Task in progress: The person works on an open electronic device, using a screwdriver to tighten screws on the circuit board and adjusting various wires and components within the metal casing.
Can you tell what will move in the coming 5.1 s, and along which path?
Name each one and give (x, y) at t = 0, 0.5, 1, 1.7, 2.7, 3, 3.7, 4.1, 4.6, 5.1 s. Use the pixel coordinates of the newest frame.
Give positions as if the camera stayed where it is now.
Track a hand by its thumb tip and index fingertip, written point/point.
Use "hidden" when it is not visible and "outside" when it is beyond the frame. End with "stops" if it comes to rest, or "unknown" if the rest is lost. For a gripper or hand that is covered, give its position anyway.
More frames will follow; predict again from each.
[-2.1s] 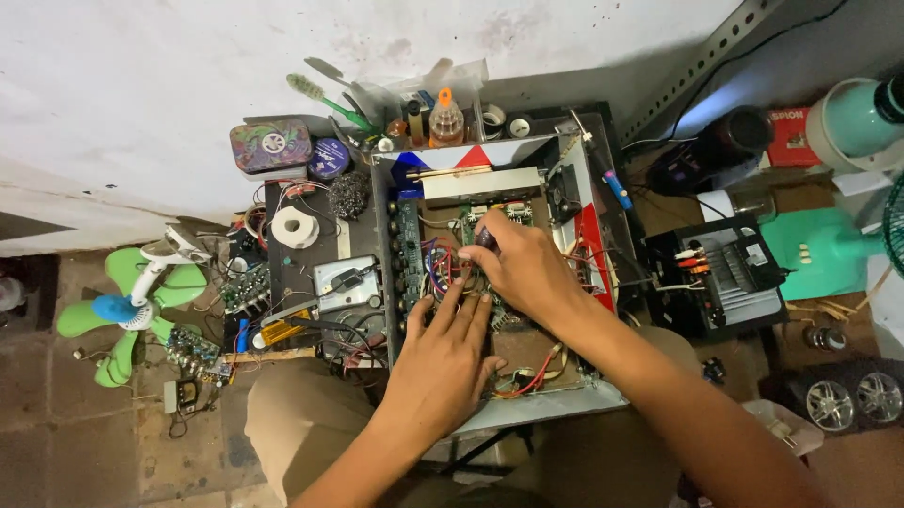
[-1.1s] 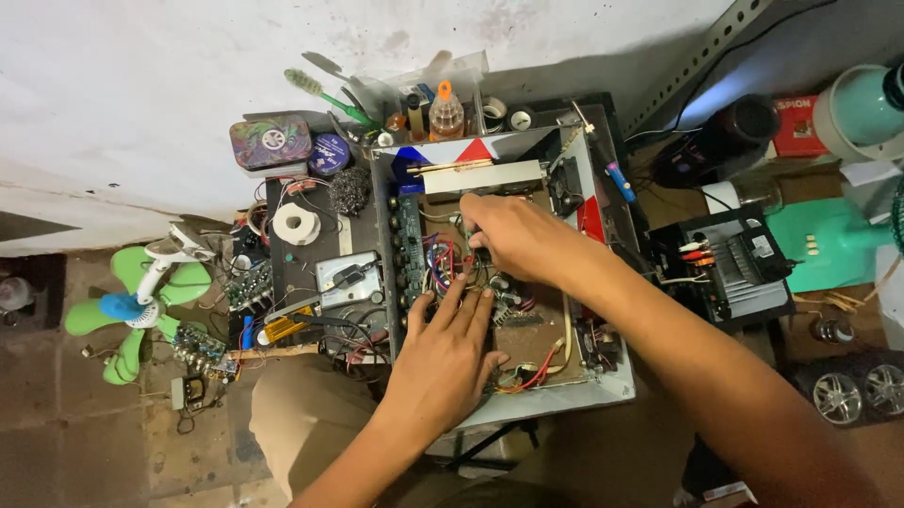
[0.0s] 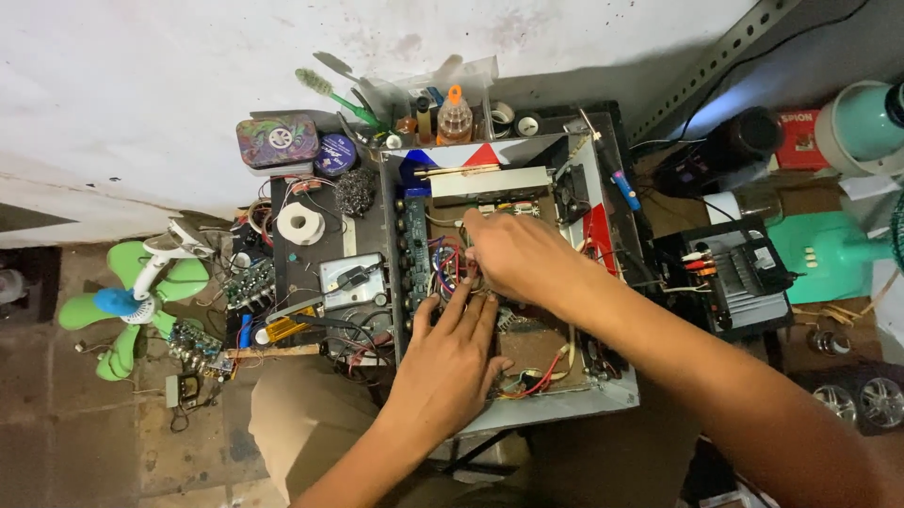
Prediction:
screwdriver with translucent purple handle: hidden hidden hidden (576, 260) (514, 336) hidden hidden hidden hidden hidden
left hand: (509, 360)/(490, 298) (510, 360)/(490, 298) (510, 362)/(491, 296) (510, 344)/(504, 272) (491, 351)/(503, 314) (516, 355)/(502, 290) (428, 315)/(438, 301) (429, 315)/(439, 302) stops
right hand: (474, 253)/(483, 248) (486, 250)/(478, 248) (492, 258)/(480, 248) (587, 278)/(577, 255) (504, 351)/(496, 300) (520, 370)/(503, 364) (559, 267)/(521, 265) (519, 251)/(520, 263) (497, 250)/(504, 259) (492, 261)/(473, 250)

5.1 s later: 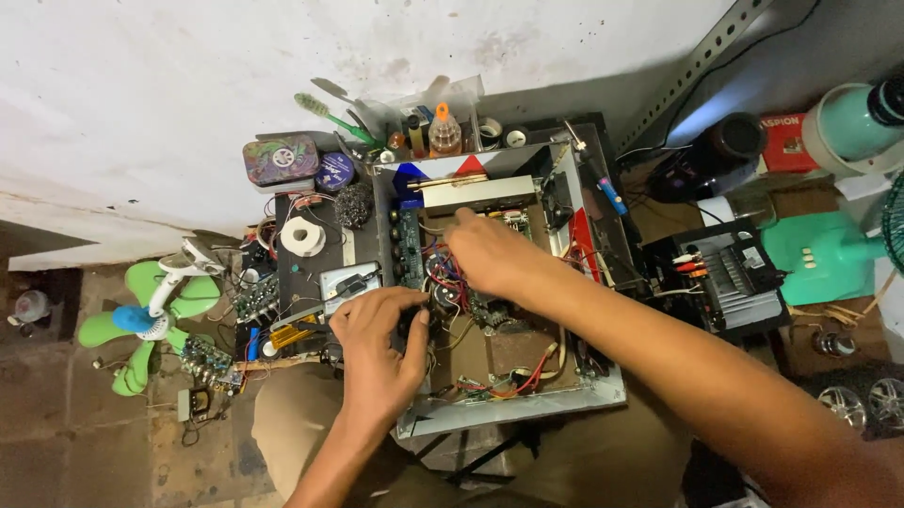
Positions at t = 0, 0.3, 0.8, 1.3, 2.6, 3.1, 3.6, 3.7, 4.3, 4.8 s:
left hand: (423, 314)/(429, 302) (422, 315)/(427, 305) (420, 314)/(426, 305) (418, 316)/(424, 306) (414, 316)/(422, 302) (413, 316)/(422, 304) (413, 321)/(417, 310) (411, 321)/(416, 310) stops
right hand: (481, 265)/(463, 256) (476, 262)/(457, 250) (473, 246)/(469, 253) (469, 255)/(458, 263) (456, 263)/(465, 253) (475, 259)/(450, 247) (462, 265)/(454, 255) (466, 264)/(465, 249) (477, 258)/(480, 241) (472, 256)/(474, 240)

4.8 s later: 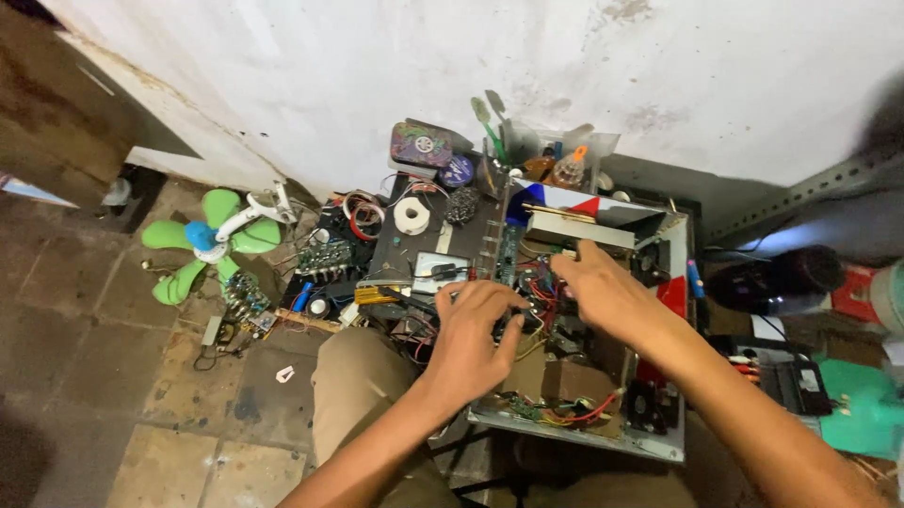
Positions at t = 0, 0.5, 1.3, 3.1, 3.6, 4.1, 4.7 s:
right hand: (568, 283)/(572, 270) (565, 283)/(570, 278) (568, 288)/(559, 280) (532, 287)/(545, 299) unknown

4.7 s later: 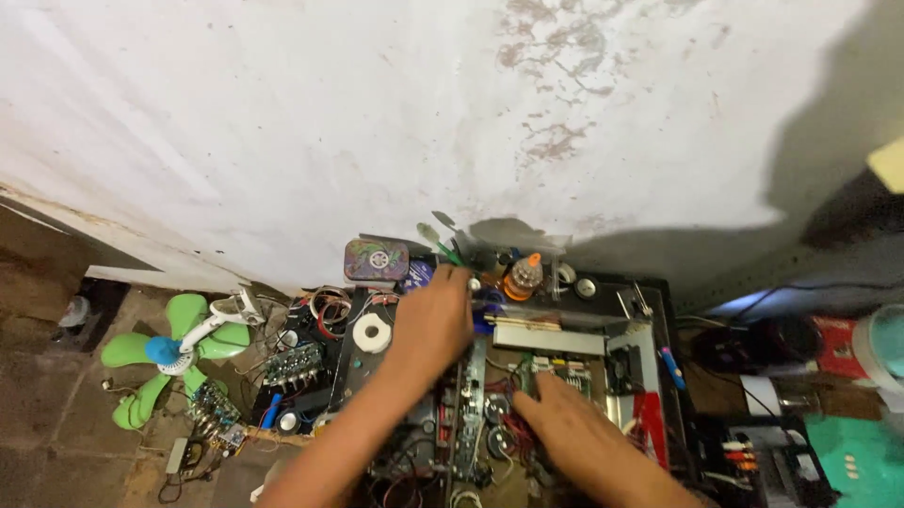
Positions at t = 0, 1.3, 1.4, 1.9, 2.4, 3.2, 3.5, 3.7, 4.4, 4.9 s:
screwdriver with translucent purple handle: hidden hidden hidden (580, 343) (585, 278) (496, 262) stops
yellow and black screwdriver: hidden hidden hidden hidden hidden (430, 317) (511, 363) (550, 368) (647, 410) (619, 408)
left hand: (455, 302)/(460, 294) (475, 262)/(473, 265) (471, 262)/(469, 263) (468, 269)/(466, 264) (470, 258)/(472, 254) (421, 326)/(422, 287) (522, 364)/(519, 318) (534, 346)/(526, 309) (567, 461)/(576, 483) (488, 493)/(482, 497)
right hand: (531, 418)/(536, 425) (556, 421)/(536, 402) (560, 423)/(538, 402) (593, 385)/(596, 371) (592, 289)/(601, 280) (506, 288)/(489, 266) (515, 389)/(495, 336) (556, 411)/(540, 343) (650, 428)/(678, 364) (610, 423)/(615, 402)

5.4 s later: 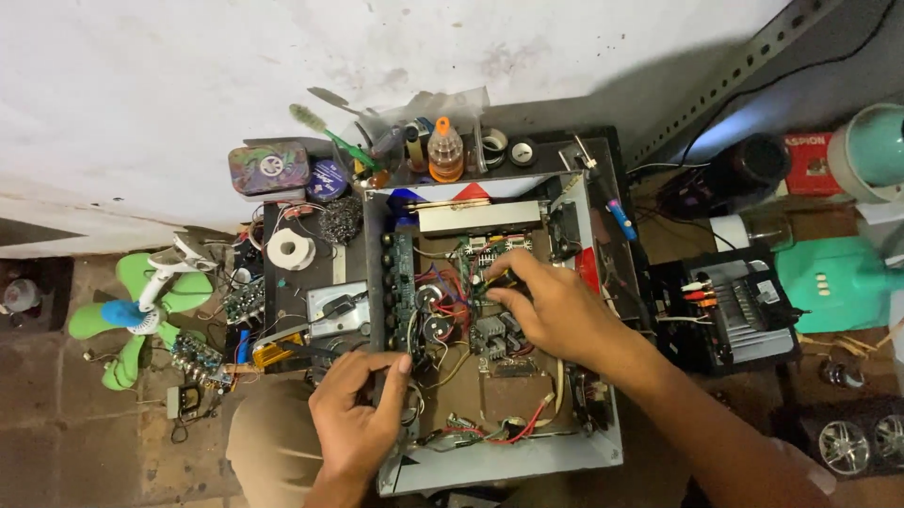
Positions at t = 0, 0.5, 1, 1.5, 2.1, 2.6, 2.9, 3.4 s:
yellow and black screwdriver: (497, 279) (493, 279) (488, 285) (480, 284) (471, 292) hidden hidden hidden
left hand: (406, 360)/(409, 366) (407, 358)/(409, 366) (406, 356)/(410, 364) (396, 352)/(404, 365) (388, 358)/(390, 371) stops
right hand: (495, 298)/(493, 277) (491, 297)/(488, 278) (486, 303)/(483, 283) (476, 303)/(474, 286) (463, 308)/(486, 302) (502, 307)/(483, 314) (481, 307)/(487, 311) (498, 298)/(485, 304)

